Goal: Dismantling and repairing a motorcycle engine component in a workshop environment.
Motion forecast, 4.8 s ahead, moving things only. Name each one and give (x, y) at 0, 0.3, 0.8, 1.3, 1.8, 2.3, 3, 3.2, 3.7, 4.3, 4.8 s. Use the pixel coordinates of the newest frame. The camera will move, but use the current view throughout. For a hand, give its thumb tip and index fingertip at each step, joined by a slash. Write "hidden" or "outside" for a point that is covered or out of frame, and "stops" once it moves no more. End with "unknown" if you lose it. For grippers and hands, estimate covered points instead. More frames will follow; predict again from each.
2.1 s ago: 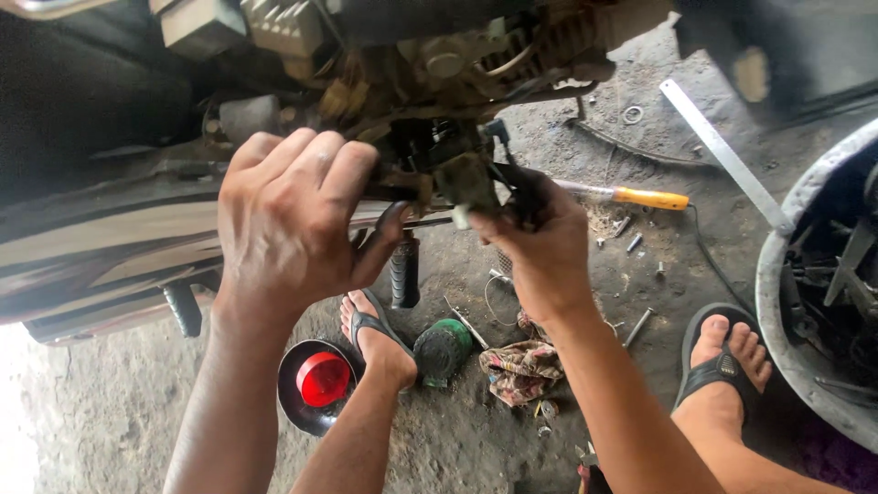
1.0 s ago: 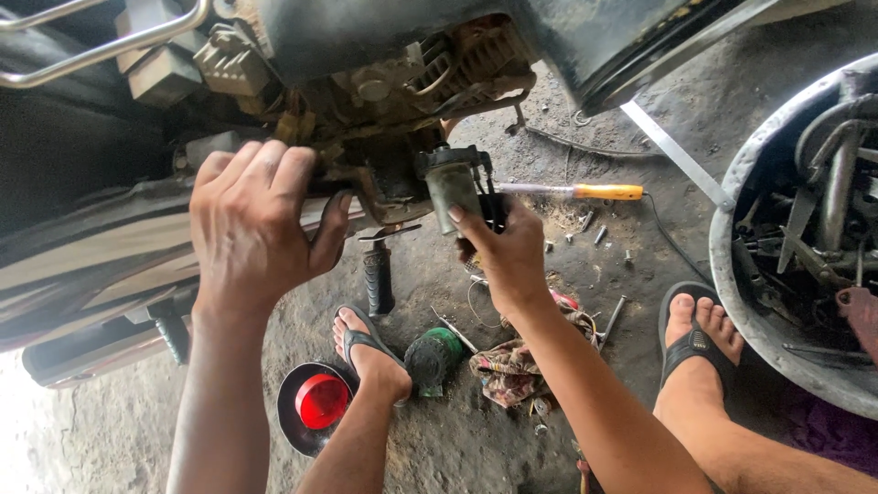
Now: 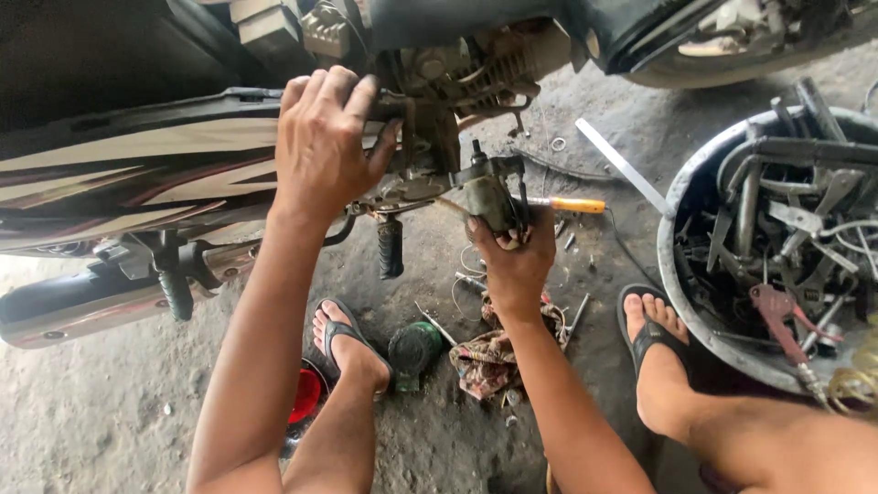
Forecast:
grey cylindrical starter motor: (488, 195) (490, 199) (490, 191) (501, 186) (500, 187) (508, 180) (496, 182) (493, 182) (493, 160) (485, 165) (482, 163)
striped motorcycle side panel: (171, 167) (176, 157) (187, 152) (187, 151) (208, 145) (198, 152) (194, 158) (196, 155) (245, 142) (272, 120) (263, 127)
left hand: (392, 118)/(366, 77) (393, 116)/(368, 73) (404, 122)/(381, 82) (410, 126)/(390, 95) (414, 130)/(392, 104) (412, 130)/(390, 103) (412, 132)/(390, 104) (415, 130)/(393, 103) (409, 119)/(393, 93) (394, 131)/(391, 111) (413, 157)/(380, 176)
right hand: (471, 222)/(508, 208) (474, 224)/(512, 214) (465, 219)/(511, 187) (499, 205)/(516, 176) (525, 208)/(520, 179) (498, 210)/(533, 166) (488, 212)/(522, 178) (478, 212)/(517, 190) (479, 198)/(516, 162) (480, 199)/(508, 166) (478, 197)/(502, 162)

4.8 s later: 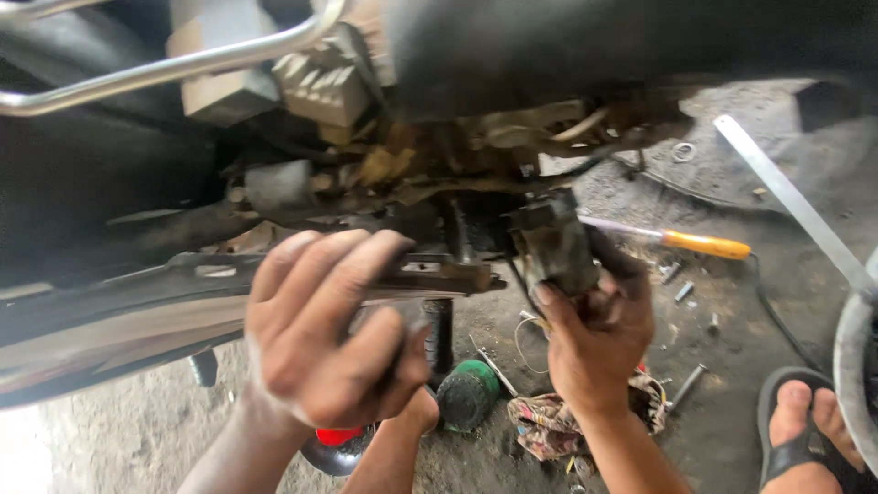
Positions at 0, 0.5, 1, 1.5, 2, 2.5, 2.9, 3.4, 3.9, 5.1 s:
grey cylindrical starter motor: (556, 243) (545, 244) (540, 247) (545, 244) (550, 240) (550, 240) (549, 243) (551, 246) (572, 253) (567, 245)
striped motorcycle side panel: (158, 318) (147, 311) (155, 305) (171, 303) (168, 303) (159, 313) (153, 316) (147, 321) (139, 325) (133, 331)
left hand: (431, 319)/(380, 329) (408, 314)/(371, 324) (415, 317)/(360, 335) (415, 309)/(368, 330) (416, 304)/(370, 321) (413, 306)/(372, 315) (417, 306)/(369, 319) (416, 309)/(370, 321) stops
right hand: (542, 299)/(589, 245) (555, 289)/(589, 249) (534, 289)/(577, 244) (538, 280)/(567, 236) (565, 274)/(569, 230) (575, 280)/(572, 227) (535, 288)/(581, 235) (551, 290)/(589, 236) (543, 291)/(610, 243) (553, 306)/(590, 233)

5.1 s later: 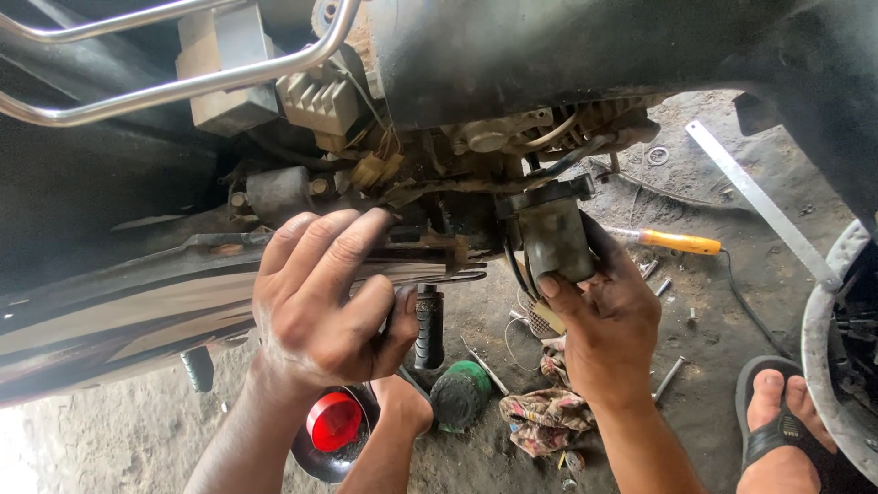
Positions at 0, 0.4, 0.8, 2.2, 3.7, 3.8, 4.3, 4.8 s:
grey cylindrical starter motor: (554, 233) (549, 236) (527, 240) (517, 235) (513, 238) (514, 237) (512, 230) (508, 231)
striped motorcycle side panel: (162, 302) (160, 303) (162, 301) (191, 289) (171, 301) (178, 297) (173, 303) (177, 290)
right hand: (543, 289)/(575, 222) (526, 288)/(589, 226) (504, 279)/(554, 230) (508, 287)/(582, 211) (498, 295)/(565, 214) (494, 293)/(568, 214) (495, 283)/(563, 210) (488, 273)/(555, 211)

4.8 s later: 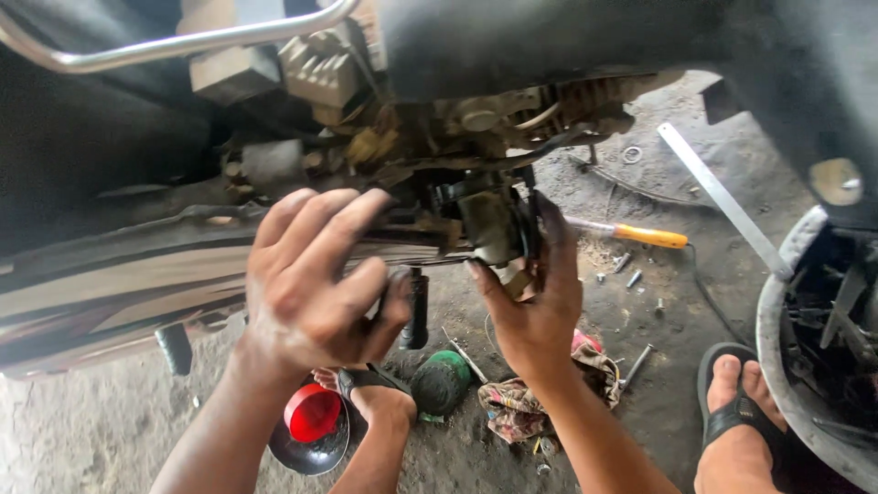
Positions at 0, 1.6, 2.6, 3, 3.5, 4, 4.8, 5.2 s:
grey cylindrical starter motor: (491, 222) (786, 241) (830, 240) (837, 243) (849, 249) (835, 239) (702, 253) (657, 251)
crumpled patterned rag: (532, 401) (582, 409) (524, 430) (530, 436) stops
small steel bolt: hidden (564, 265) (564, 265) (564, 265) (564, 265) (572, 248) (728, 335) (669, 350)
striped motorcycle side panel: (158, 277) (231, 173) stops
left hand: (411, 274)/(367, 280) (566, 374)/(563, 374) (516, 467)/(529, 465) (528, 362)/(517, 360) (528, 262)/(530, 259) (543, 253)/(549, 246) (644, 272)/(615, 270) (631, 269)/(594, 263)
right hand: (472, 263)/(536, 202) (766, 292)/(858, 238) (826, 289)/outside (840, 297)/outside (845, 300)/outside (823, 292)/outside (681, 291)/(764, 258) (635, 291)/(723, 255)

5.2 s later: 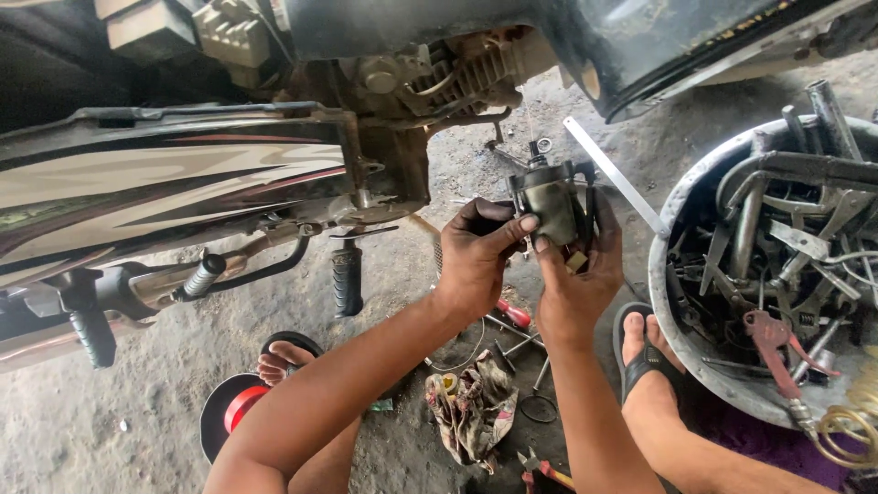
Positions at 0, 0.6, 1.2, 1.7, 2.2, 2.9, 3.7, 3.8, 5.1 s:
grey cylindrical starter motor: (550, 204) (521, 215) (442, 202) (417, 185) (406, 178) (399, 177) (395, 174) (394, 174) (391, 165)
striped motorcycle side panel: (178, 181) (178, 181) (92, 263) (97, 304) (102, 315) (105, 319) (92, 311) stops
left hand: (531, 220)/(503, 221) (483, 267)/(460, 245) (355, 173)/(305, 148) (333, 187)/(331, 168) (339, 195)/(337, 170) (340, 193)/(339, 172) (341, 195)/(339, 172) (340, 195)/(337, 171) (347, 201)/(342, 176)
right hand: (538, 240)/(598, 201) (513, 251)/(573, 207) (433, 243)/(479, 186) (411, 227)/(450, 165) (399, 213)/(440, 158) (389, 217)/(434, 154) (386, 215)/(430, 157) (387, 215)/(429, 156) (378, 188)/(412, 146)

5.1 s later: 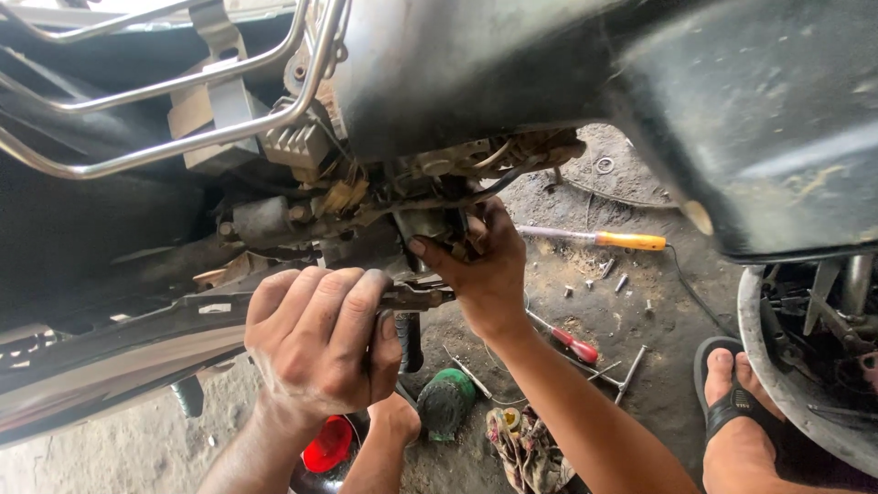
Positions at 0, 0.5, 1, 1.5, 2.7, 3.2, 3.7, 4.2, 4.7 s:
grey cylindrical starter motor: (429, 226) (425, 212) (427, 205) (423, 202) hidden hidden hidden hidden hidden
striped motorcycle side panel: (158, 350) (163, 346) (171, 348) (178, 345) (197, 340) (145, 371) (166, 355) (215, 334) (186, 346)
right hand: (417, 253)/(452, 202) (407, 225)/(427, 199) (411, 212)/(424, 201) (413, 207)/(423, 206) (424, 201)/(414, 189) (417, 196)/(412, 198) (426, 199)/(418, 193) (421, 191)/(421, 184) (412, 197)/(407, 176)

